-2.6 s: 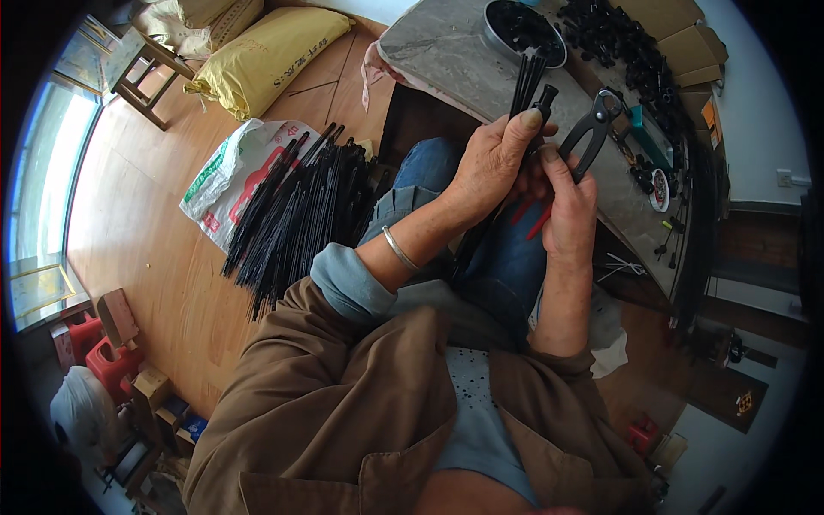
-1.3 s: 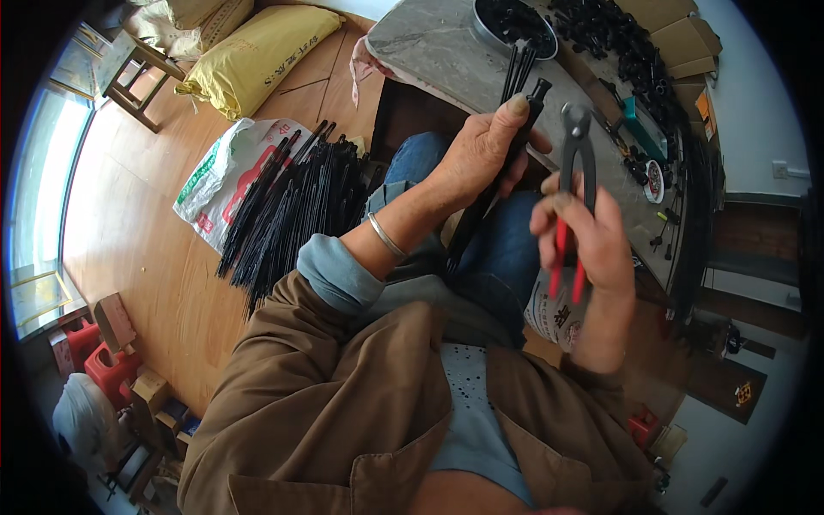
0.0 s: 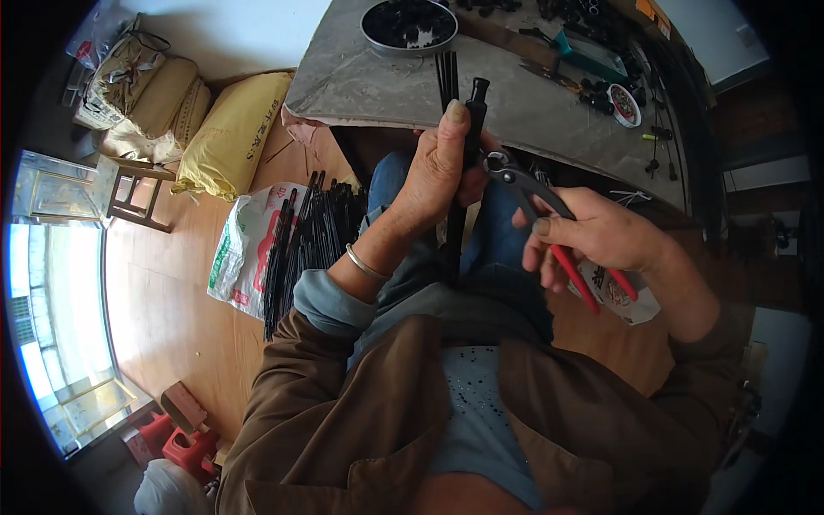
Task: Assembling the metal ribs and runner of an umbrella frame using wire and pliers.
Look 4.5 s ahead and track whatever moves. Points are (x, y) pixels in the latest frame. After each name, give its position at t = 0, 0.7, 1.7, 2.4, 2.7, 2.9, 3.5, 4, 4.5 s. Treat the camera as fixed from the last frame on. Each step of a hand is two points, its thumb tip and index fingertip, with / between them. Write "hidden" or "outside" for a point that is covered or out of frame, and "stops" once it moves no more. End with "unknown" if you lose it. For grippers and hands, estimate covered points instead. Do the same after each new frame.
red-handled end-cutting pliers: (556, 225) (534, 136) (560, 111) stops
black umbrella rib assembly with runner: (460, 174) (464, 170) (453, 196) (500, 202) (480, 201) (478, 202) (487, 214) (477, 184) (479, 155)
left hand: (453, 101)/(493, 156) (476, 101)/(485, 122) (331, 112)/(357, 131) (556, 165)/(546, 142) (501, 150)/(509, 137) (496, 160)/(503, 147) (530, 165)/(496, 193) (506, 105)/(500, 132) (413, 37)/(411, 32)
right hand: (534, 216)/(526, 223) (524, 151)/(539, 139) (519, 293)/(514, 273) (470, 188)/(480, 172) (470, 182)/(486, 165) (475, 173)/(482, 162) (506, 206)/(500, 197) (483, 150)/(480, 143) (492, 146)/(487, 145)

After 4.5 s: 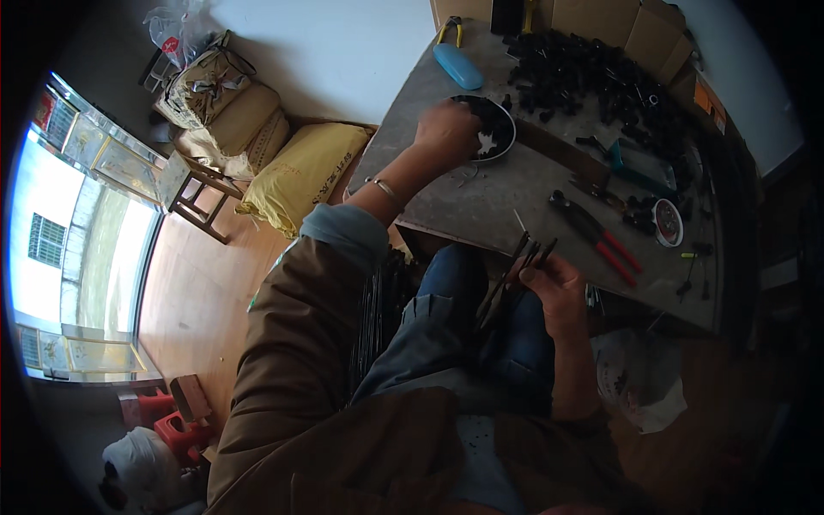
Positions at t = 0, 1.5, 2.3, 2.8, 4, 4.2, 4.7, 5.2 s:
black umbrella rib assembly with runner: (511, 277) (511, 294) (514, 293) (520, 301) (520, 306) (521, 295) (510, 314) (510, 323)
left hand: (475, 139)/(474, 132) (534, 212)/(536, 233) (542, 220)/(541, 231) (549, 257)/(551, 240) (535, 252)/(552, 244) (540, 245)/(539, 228) (525, 272)/(526, 248) (531, 295)/(533, 272)
right hand: (523, 271)/(521, 267) (526, 274)/(519, 272) (530, 275)/(521, 273) (535, 274)/(527, 271) (523, 279)/(520, 290) (523, 265)/(524, 281) (526, 275)/(525, 281) (519, 292)/(516, 300)

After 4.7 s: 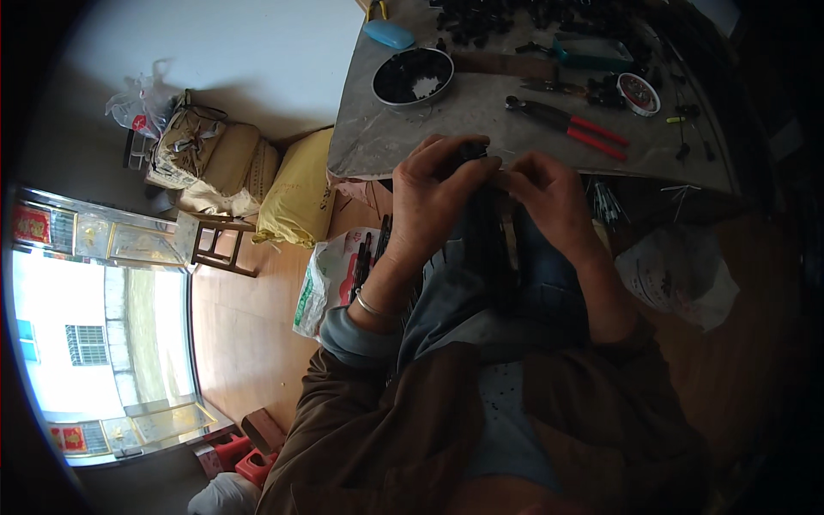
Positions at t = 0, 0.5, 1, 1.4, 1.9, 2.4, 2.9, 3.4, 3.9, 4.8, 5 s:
red-handled end-cutting pliers: (566, 124) (566, 124) (566, 124) (566, 124) (566, 124) (566, 124) (564, 116) (551, 158) (548, 156) (551, 233) (549, 218)
black umbrella rib assembly with runner: (496, 216) (495, 223) (491, 230) (481, 230) (451, 224) (466, 227) (462, 227) (464, 229) (462, 228) (467, 241) (466, 243)
left hand: (487, 167)/(481, 147) (495, 181)/(492, 163) (501, 190)/(491, 169) (495, 195)/(498, 180) (394, 146)/(457, 179) (419, 159)/(464, 196) (425, 149)/(483, 175) (427, 141)/(484, 167) (424, 140)/(483, 164) (443, 150)/(497, 184) (441, 147)/(496, 185)
right hand: (497, 175)/(504, 184) (497, 193)/(499, 204) (496, 196)/(496, 205) (489, 202)/(488, 209) (453, 189)/(459, 142) (469, 174)/(475, 194) (564, 124)/(578, 122) (565, 170)/(567, 148) (571, 168)/(557, 149) (557, 258)/(554, 247) (549, 221)/(549, 225)

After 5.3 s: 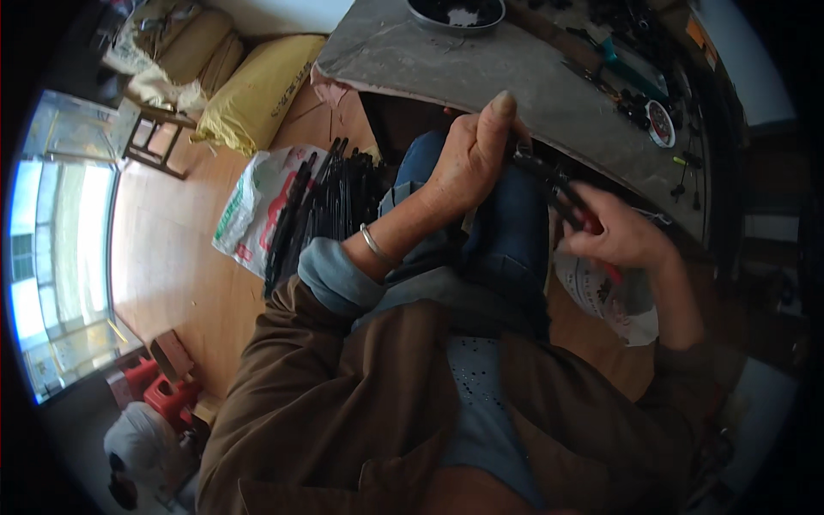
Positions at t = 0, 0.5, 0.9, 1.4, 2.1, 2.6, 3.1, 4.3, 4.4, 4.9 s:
red-handled end-cutting pliers: (572, 209) (556, 220) (553, 215) (530, 235) (663, 112) (682, 113) (596, 104) (493, 118) (493, 119) (504, 120)
black umbrella rib assembly with runner: (472, 212) (471, 199) (468, 199) (471, 190) (476, 167) (489, 170) (490, 176) (451, 184) (451, 186) (459, 186)
left hand: (505, 91)/(529, 150) (493, 87)/(522, 154) (493, 81)/(522, 156) (486, 74)/(519, 147) (487, 77)/(521, 138) (507, 85)/(534, 148) (511, 106)/(534, 92) (425, 102)/(466, 92) (426, 103)/(469, 92) (441, 103)/(481, 92)
right hand: (573, 230)/(572, 207) (551, 218)/(533, 234) (549, 221)/(535, 238) (529, 240)/(533, 281) (659, 118)/(664, 119) (670, 115)/(671, 119) (579, 96)/(562, 107) (471, 108)/(466, 132) (472, 109)/(466, 134) (482, 110)/(470, 122)

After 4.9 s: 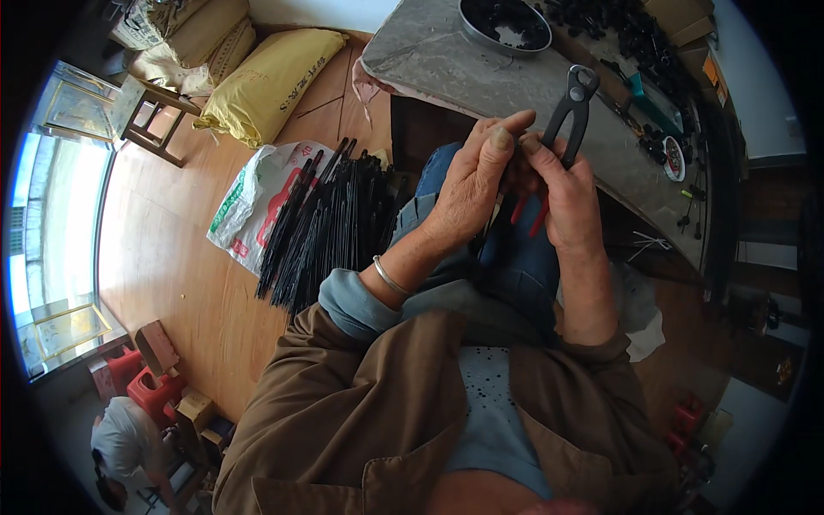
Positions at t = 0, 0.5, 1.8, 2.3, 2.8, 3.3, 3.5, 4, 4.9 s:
red-handled end-cutting pliers: (555, 151) (544, 187) (607, 244) (591, 188) (617, 140) (618, 150) stops
black umbrella rib assembly with runner: (496, 206) (485, 202) (503, 212) (495, 187) (308, 178) hidden hidden hidden hidden
bundle of loose black umbrella ribs: hidden hidden hidden hidden hidden hidden hidden (718, 192) (788, 196)
left hand: (501, 127)/(528, 117) (468, 97)/(514, 134) (530, 115)/(546, 177) (500, 47)/(537, 107) (280, 83)/(295, 83) (364, 171)/(339, 162) (360, 182)/(336, 168) (340, 222)/(314, 206) (365, 193)/(355, 184)
right hand: (532, 137)/(518, 146) (524, 190)/(506, 161) (585, 248)/(580, 249) (577, 197)/(573, 184) (609, 143)/(625, 128) (615, 153)/(628, 137) (694, 175)/(699, 171) (707, 199)/(710, 205) (788, 196)/(793, 192)

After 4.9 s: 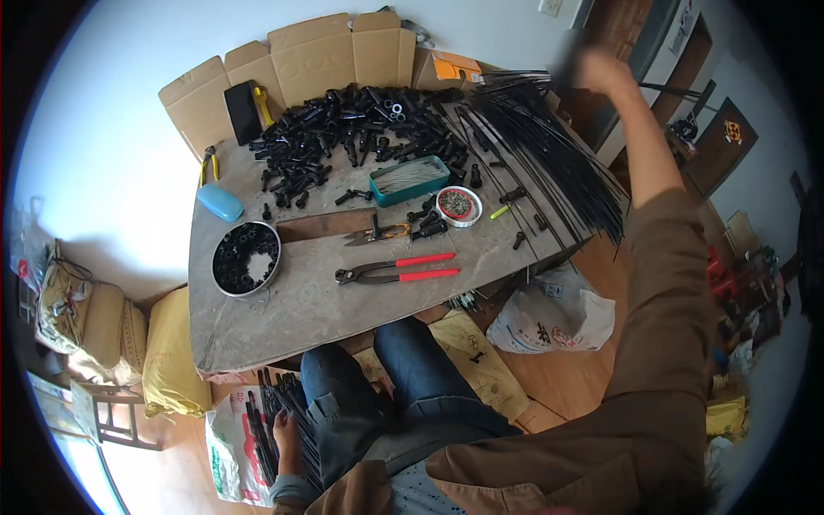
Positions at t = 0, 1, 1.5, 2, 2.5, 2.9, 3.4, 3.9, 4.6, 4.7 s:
bundle of loose black umbrella ribs: (586, 80) (291, 143) (270, 80) (266, 175) (315, 168) (301, 159) (316, 172) (319, 159) (299, 149) (305, 149)
left hand: (292, 413)/(283, 410) (259, 1)/(318, 26) unknown
right hand: (585, 80)/(587, 69) (292, 222)/(300, 233) (245, 161)/(253, 187) (293, 268)/(294, 271) (372, 235)/(360, 255) (474, 155)/(457, 157) (528, 161)/(533, 161) (415, 270)/(400, 283) (488, 216)/(472, 232) (473, 215)/(455, 230)

